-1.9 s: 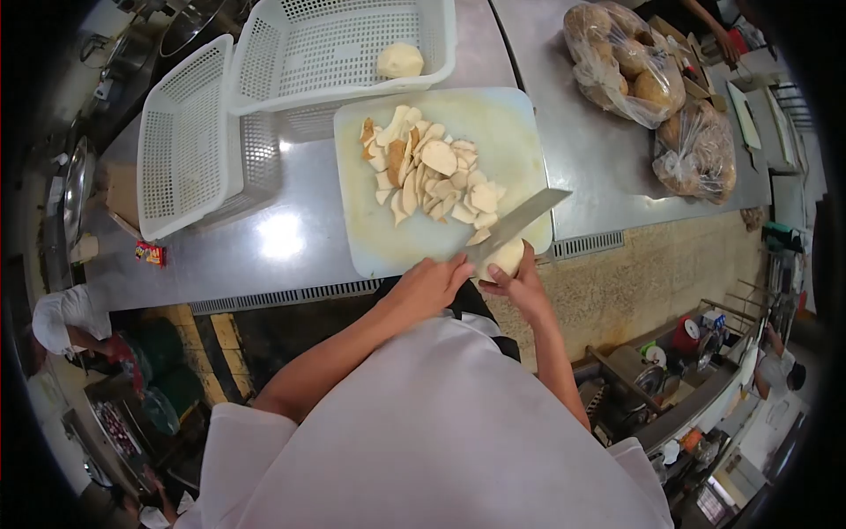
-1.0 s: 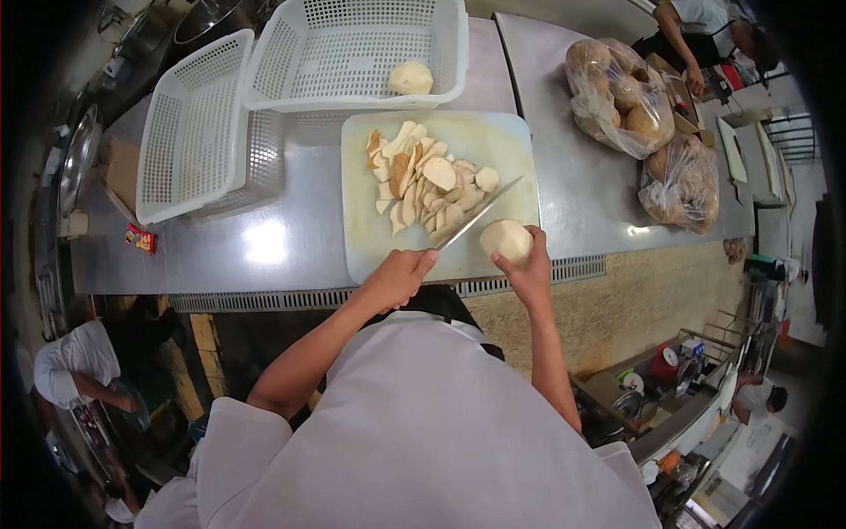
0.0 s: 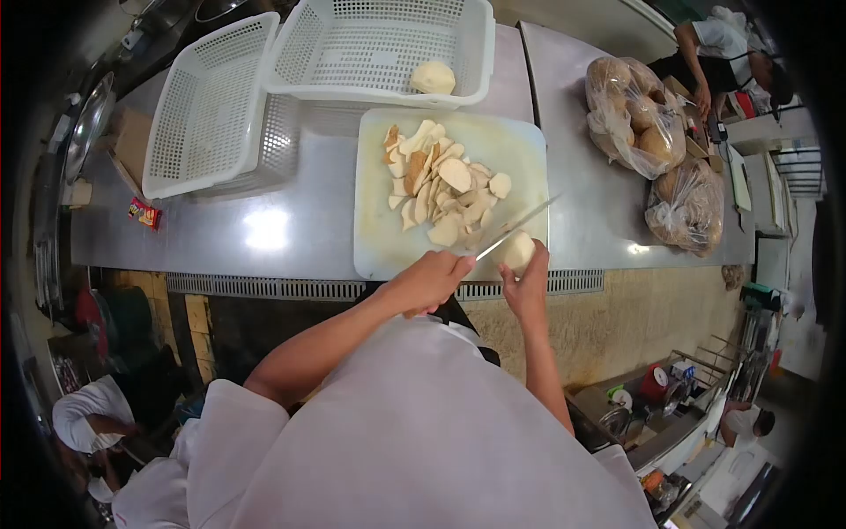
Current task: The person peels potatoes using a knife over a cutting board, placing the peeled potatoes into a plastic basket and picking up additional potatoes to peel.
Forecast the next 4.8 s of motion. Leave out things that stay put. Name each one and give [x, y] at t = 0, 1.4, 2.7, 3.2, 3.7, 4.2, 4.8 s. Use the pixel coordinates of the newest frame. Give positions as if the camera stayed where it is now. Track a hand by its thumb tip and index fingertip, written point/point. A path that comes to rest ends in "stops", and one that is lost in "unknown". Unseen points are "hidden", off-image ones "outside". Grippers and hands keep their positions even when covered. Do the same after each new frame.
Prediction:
large kitchen knife: [508, 231] [508, 251] [520, 258] [466, 216] [342, 191] [316, 214] [462, 229]
round peeled potato: [514, 251] [511, 267] [517, 282] [523, 265] [434, 61] [362, 73] [362, 73]
left hand: [473, 257]/[453, 290] [464, 276]/[438, 301] [489, 280]/[475, 285] [422, 252]/[411, 289] [318, 247]/[337, 280] [296, 270]/[317, 306] [419, 288]/[420, 289]
right hand: [503, 265]/[532, 238] [498, 281]/[527, 252] [515, 300]/[537, 271] [510, 275]/[532, 252] [419, 66]/[451, 49] [425, 98]/[430, 78] [632, 132]/[636, 128]

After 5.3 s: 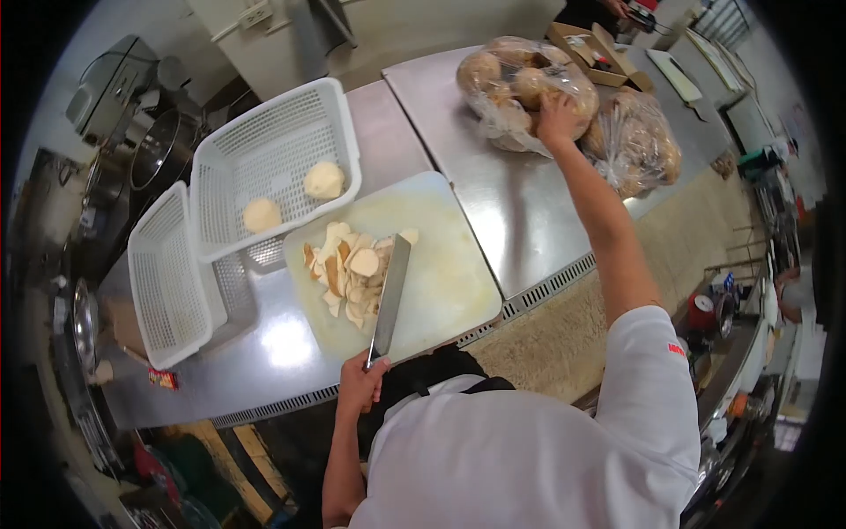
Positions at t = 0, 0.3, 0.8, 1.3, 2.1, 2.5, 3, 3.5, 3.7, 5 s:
large kitchen knife: [389, 304] [382, 304] [397, 305] [321, 328] [405, 339] [396, 322] [403, 341] [409, 321] [426, 285] [419, 280]
large round potato: hidden hidden [548, 109] [539, 105] [435, 301] [438, 305] [435, 303] [438, 304] [440, 304] [438, 317]
left hand: [388, 361]/[388, 368] [387, 358]/[386, 363] [392, 374]/[380, 349] [334, 380]/[323, 359] [374, 396]/[375, 376] [375, 372]/[376, 364] [374, 403]/[372, 385] [380, 373]/[383, 367] [403, 330]/[406, 330] [403, 311]/[403, 338]
right hand: [542, 116]/[545, 93] [539, 113]/[538, 93] [535, 119]/[545, 87] [541, 106]/[559, 79] [430, 333]/[451, 266] [428, 335]/[453, 269] [428, 337]/[452, 274] [434, 340]/[453, 276] [435, 339]/[456, 274] [430, 349]/[452, 289]

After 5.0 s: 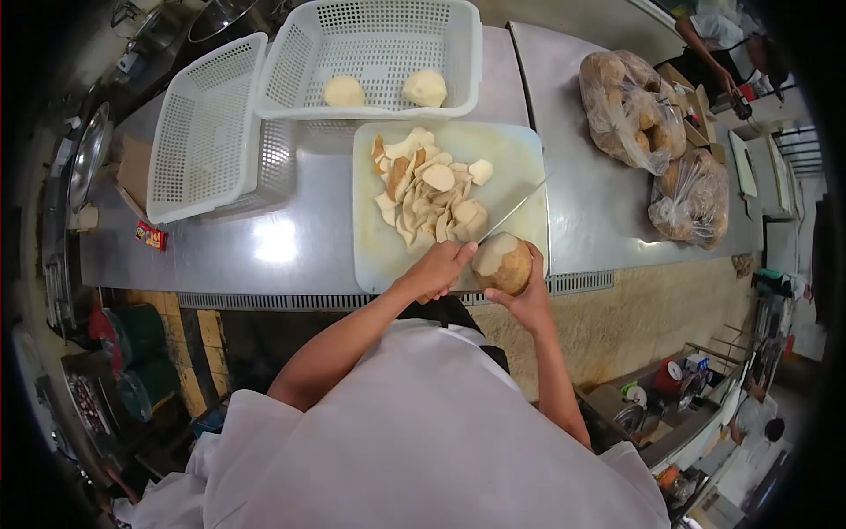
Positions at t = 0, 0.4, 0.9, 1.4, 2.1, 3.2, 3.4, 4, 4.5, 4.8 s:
large kitchen knife: [502, 220] [494, 266] [497, 252] [502, 258] [508, 245] [533, 253] [505, 268] [487, 228] [502, 282] [527, 250]
large round potato: [502, 263] [516, 256] [514, 262] [514, 265] [512, 265] [509, 271] [506, 272] [526, 267] stops
left hand: [475, 243]/[460, 270] [440, 308]/[438, 296] [461, 283]/[446, 294] [451, 295]/[449, 286] [469, 280]/[451, 294] [496, 291]/[489, 282] [464, 306]/[456, 301] [454, 256]/[441, 287] [445, 328]/[444, 313] [492, 285]/[486, 281]
right hand: [484, 291]/[524, 242] [505, 280]/[534, 243] [505, 287]/[534, 246] [509, 288]/[535, 249] [516, 290]/[537, 249] [540, 267]/[539, 254] [540, 268]/[536, 256] [542, 258]/[548, 244] [547, 258]/[547, 249] [551, 257]/[550, 244]

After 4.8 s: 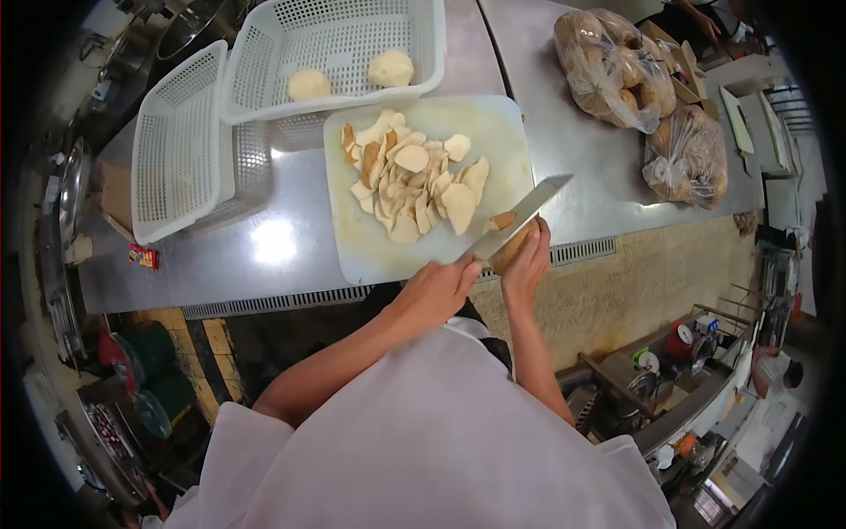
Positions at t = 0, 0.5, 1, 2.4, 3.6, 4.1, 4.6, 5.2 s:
large kitchen knife: [510, 225] [489, 220] [505, 238] [482, 261] [490, 267] [510, 236] [508, 209] [534, 229]
left hand: [475, 265]/[471, 262] [460, 241]/[451, 271] [463, 280]/[460, 272] [427, 306]/[421, 288] [436, 314]/[428, 299] [467, 272]/[460, 267] [473, 249]/[455, 279] [494, 267]/[484, 258]
right hand: [539, 229]/[538, 215] [537, 235]/[527, 218] [527, 241]/[519, 234] [500, 257]/[520, 221] [514, 270]/[519, 235] [518, 267]/[534, 231] [527, 264]/[540, 226] [536, 268]/[539, 236]

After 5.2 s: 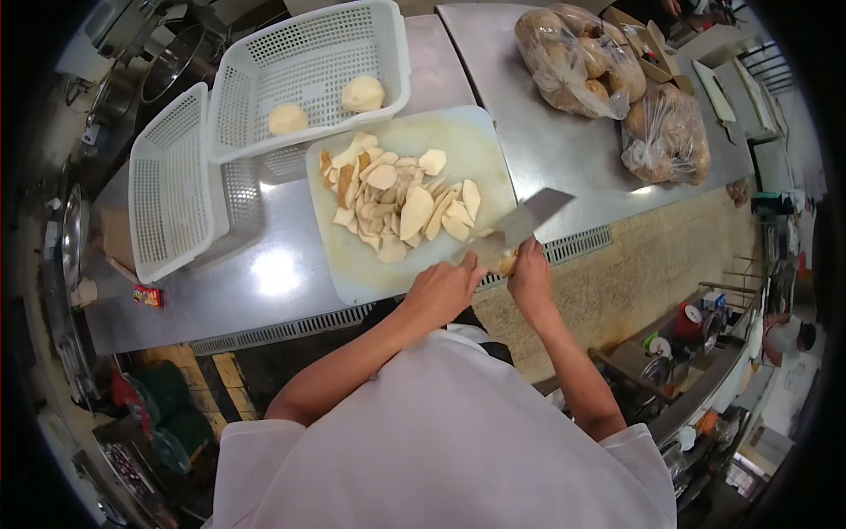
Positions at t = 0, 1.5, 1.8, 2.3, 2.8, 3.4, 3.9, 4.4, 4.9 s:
large kitchen knife: [510, 230] [475, 251] [472, 251] [465, 240] [473, 257] [481, 251] [490, 221] [479, 215] [470, 244]
left hand: [475, 272]/[466, 265] [435, 303]/[430, 289] [432, 296]/[432, 288] [428, 281]/[422, 303] [425, 308]/[423, 288] [441, 295]/[437, 286] [457, 263]/[443, 285] [448, 248]/[439, 279] [423, 299]/[421, 279]
right hand: [521, 268]/[520, 237] [471, 263]/[504, 216] [479, 269]/[512, 225] [482, 270]/[512, 223] [473, 265]/[502, 218] [477, 268]/[510, 223] [474, 269]/[508, 220] [482, 272]/[512, 223] [479, 259]/[503, 225]

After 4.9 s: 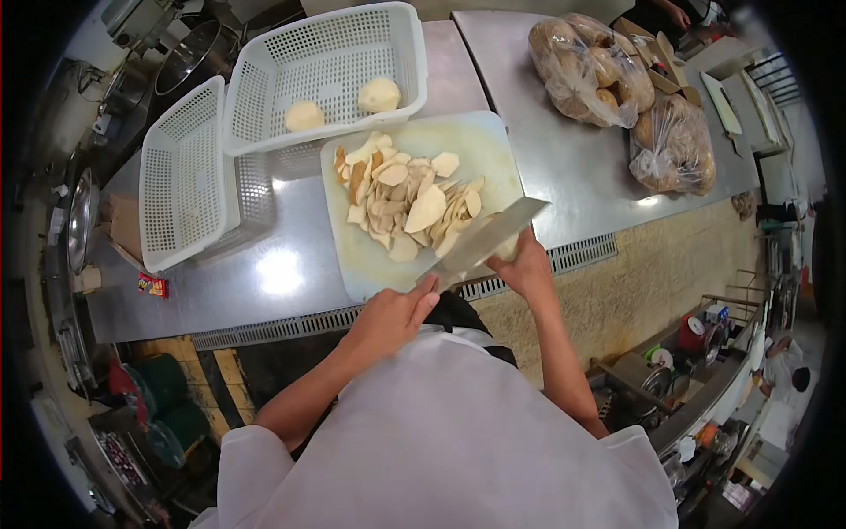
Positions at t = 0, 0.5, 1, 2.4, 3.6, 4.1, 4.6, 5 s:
large kitchen knife: [481, 243] [507, 217] [504, 241] [458, 221] [490, 231] [487, 267] [503, 236] [502, 227]
large round potato: [500, 241] [496, 245] [499, 249] [509, 244] [505, 257] [501, 262] [507, 265] [509, 264]
left hand: [433, 296]/[432, 277] [477, 268]/[470, 245] [472, 281]/[469, 267] [428, 258]/[425, 285] [461, 263]/[450, 292] [448, 306]/[443, 296] [468, 269]/[465, 269] [472, 267]/[458, 291]
right hand: [488, 260]/[513, 228] [487, 269]/[503, 240] [492, 270]/[517, 236] [501, 263]/[522, 227] [500, 284]/[523, 241] [490, 293]/[512, 249] [499, 287]/[530, 242] [508, 288]/[531, 238]

